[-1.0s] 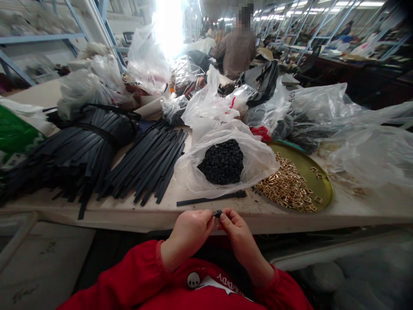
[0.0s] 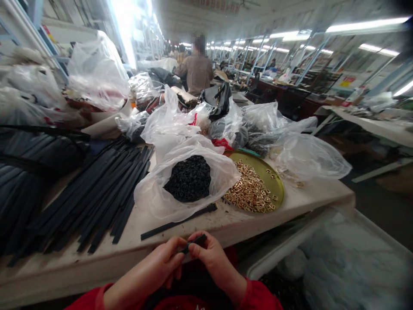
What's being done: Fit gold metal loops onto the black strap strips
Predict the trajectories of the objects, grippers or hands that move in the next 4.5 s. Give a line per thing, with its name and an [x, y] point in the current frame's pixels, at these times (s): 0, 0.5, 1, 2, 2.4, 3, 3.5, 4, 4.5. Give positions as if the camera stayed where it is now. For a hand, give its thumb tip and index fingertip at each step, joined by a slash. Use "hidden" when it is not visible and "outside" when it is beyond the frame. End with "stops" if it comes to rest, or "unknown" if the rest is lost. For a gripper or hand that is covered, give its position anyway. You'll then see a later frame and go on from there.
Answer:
black strap strip: [191, 245] [193, 239] [192, 238] [185, 225] [185, 236] [184, 248] [188, 244] [189, 255] [185, 248]
gold metal loop: hidden hidden hidden [188, 241] [187, 248] [186, 245] [182, 246] [182, 255] [180, 248]
left hand: [188, 251]/[190, 251] [188, 241]/[189, 246] [194, 242]/[194, 250] [188, 231]/[186, 240] [183, 242]/[183, 245] [185, 252]/[186, 262] [186, 250]/[182, 256] [186, 260]/[182, 266] [184, 250]/[186, 245]
right hand: [187, 248]/[189, 243] [231, 198]/[229, 196] [232, 196]/[232, 197] [192, 233]/[192, 228] [188, 244]/[191, 238] [190, 242]/[190, 236] [188, 245]/[185, 245] [188, 260]/[188, 260] [190, 240]/[189, 248]

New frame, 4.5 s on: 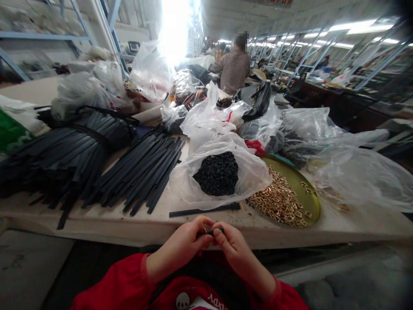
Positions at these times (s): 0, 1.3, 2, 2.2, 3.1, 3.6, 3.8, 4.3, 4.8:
black strap strip: [212, 232] [206, 219] [206, 221] [206, 221] [204, 225] [203, 229] [204, 228] [206, 231] [209, 231]
gold metal loop: [206, 230] [203, 221] [204, 221] [202, 223] [201, 228] [199, 231] [200, 230] [202, 234] [203, 235]
left hand: [211, 233]/[211, 230] [210, 224]/[209, 225] [209, 226]/[210, 223] [209, 226]/[211, 224] [210, 232]/[209, 232] [209, 234]/[208, 237] [209, 232]/[210, 236] [209, 236]/[211, 235] [209, 237]/[212, 236]
right hand: [218, 226]/[215, 233] [214, 224]/[216, 230] [209, 226]/[206, 219] [209, 227]/[209, 222] [211, 234]/[209, 228] [209, 239]/[209, 233] [210, 237]/[208, 232] unknown

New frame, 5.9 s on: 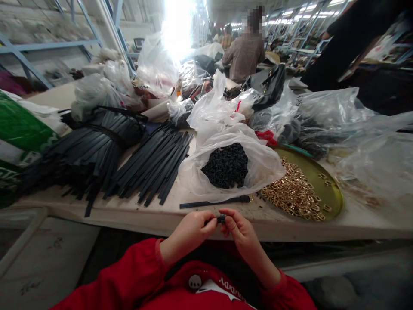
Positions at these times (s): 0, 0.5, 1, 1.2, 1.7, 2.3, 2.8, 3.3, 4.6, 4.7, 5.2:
black strap strip: [216, 220] [216, 230] [212, 222] [209, 222] [212, 232] [218, 258] [218, 254] [215, 260] [226, 200] [221, 199] [210, 199]
gold metal loop: hidden [214, 226] [214, 220] [216, 226] hidden hidden [231, 257] [231, 268] hidden hidden hidden
left hand: [216, 220]/[215, 231] [211, 230]/[218, 220] [213, 223]/[208, 218] [215, 226]/[209, 222] [215, 236]/[214, 233] [216, 258]/[219, 256] [215, 261]/[217, 257] [216, 269]/[211, 277] [222, 203]/[222, 204] [215, 200]/[214, 202] [177, 168]/[177, 170]
right hand: [225, 218]/[220, 215] [225, 224]/[226, 226] [225, 218]/[218, 223] [217, 225]/[217, 230] [222, 223]/[228, 225] [221, 255]/[220, 260] [222, 254]/[215, 249] [219, 266]/[212, 259] [240, 198]/[243, 192] [236, 200]/[242, 192] [237, 201]/[244, 191]

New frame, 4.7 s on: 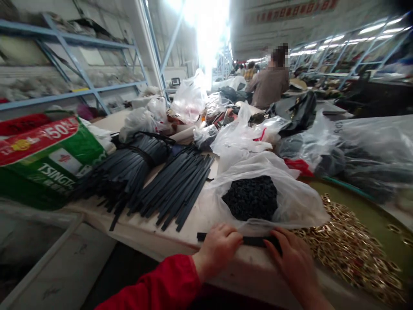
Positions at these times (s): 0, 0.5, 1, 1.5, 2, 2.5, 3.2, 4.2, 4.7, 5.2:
black strap strip: [247, 240] [238, 238] stops
black strap strip: hidden hidden [229, 287] [219, 249] [222, 250] [232, 250] [232, 255] [239, 272] stops
small black keeper loop: hidden hidden hidden hidden [256, 213] [253, 245] [245, 254] [249, 273] [249, 274] [247, 270]
left hand: [238, 238]/[237, 239] [198, 192]/[198, 193] [223, 305]/[228, 300] [226, 245]/[231, 241] [229, 245]/[234, 243] [228, 255]/[236, 261] [230, 259]/[229, 270] [236, 274]/[233, 278] [241, 276]/[238, 281] [239, 273]/[241, 277]
right hand: [264, 241]/[271, 231] [266, 244]/[274, 231] [252, 241]/[252, 249] [260, 209]/[259, 207] [254, 211]/[256, 211] [254, 246]/[254, 233] [246, 255]/[242, 244] [251, 275]/[247, 259] [249, 278]/[246, 255] [250, 270]/[250, 253]

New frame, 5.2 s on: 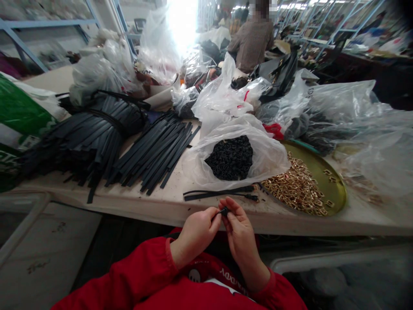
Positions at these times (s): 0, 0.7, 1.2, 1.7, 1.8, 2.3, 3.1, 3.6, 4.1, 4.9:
black strap strip: [221, 214] [218, 215] [218, 224] [227, 218] [226, 217] [228, 213] [183, 204] [236, 231] [239, 202] [221, 209]
small black keeper loop: [225, 212] [221, 214] [221, 222] [224, 221] [223, 220] [225, 215] hidden hidden hidden hidden
left hand: [219, 215]/[220, 218] [218, 217]/[222, 223] [218, 225]/[218, 236] [224, 223]/[221, 237] [223, 220]/[221, 234] [226, 215]/[226, 229] [160, 190]/[157, 187] [233, 231]/[225, 242] [238, 207]/[235, 215] [224, 219]/[224, 221]
right hand: [227, 211]/[228, 200] [226, 213]/[220, 209] [226, 221]/[223, 216] [231, 213]/[224, 218] [237, 210]/[230, 219] [236, 207]/[230, 217] [226, 228]/[219, 225] [263, 199]/[261, 199] [273, 183]/[273, 186] [228, 220]/[226, 226]

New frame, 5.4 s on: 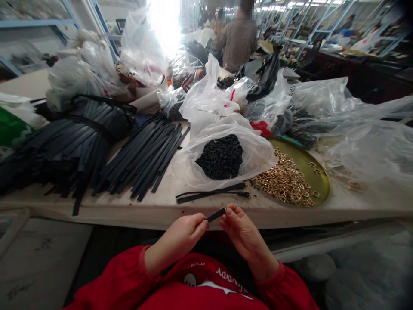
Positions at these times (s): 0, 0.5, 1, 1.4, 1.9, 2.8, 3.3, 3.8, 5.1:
black strap strip: [213, 217] [217, 214] [218, 220] [217, 221] [220, 221] [210, 189] [208, 194] [208, 208] [207, 223]
gold metal loop: [225, 209] [212, 216] [212, 221] [212, 221] [213, 221] hidden hidden hidden hidden
small black keeper loop: hidden hidden hidden hidden hidden hidden [218, 193] [214, 204] [216, 228]
left hand: [208, 222]/[203, 237] [214, 222]/[213, 227] [213, 227]/[210, 234] [215, 226]/[211, 229] [216, 223]/[211, 228] [207, 191]/[206, 197] [205, 198]/[204, 203] [205, 209]/[206, 215] [213, 223]/[204, 218]
right hand: [227, 210]/[230, 208] [214, 219]/[217, 221] [215, 228]/[217, 223] [215, 226]/[216, 225] [215, 224]/[219, 227] [225, 173]/[221, 174] [217, 192]/[219, 193] [216, 203]/[214, 204] [216, 224]/[215, 223]

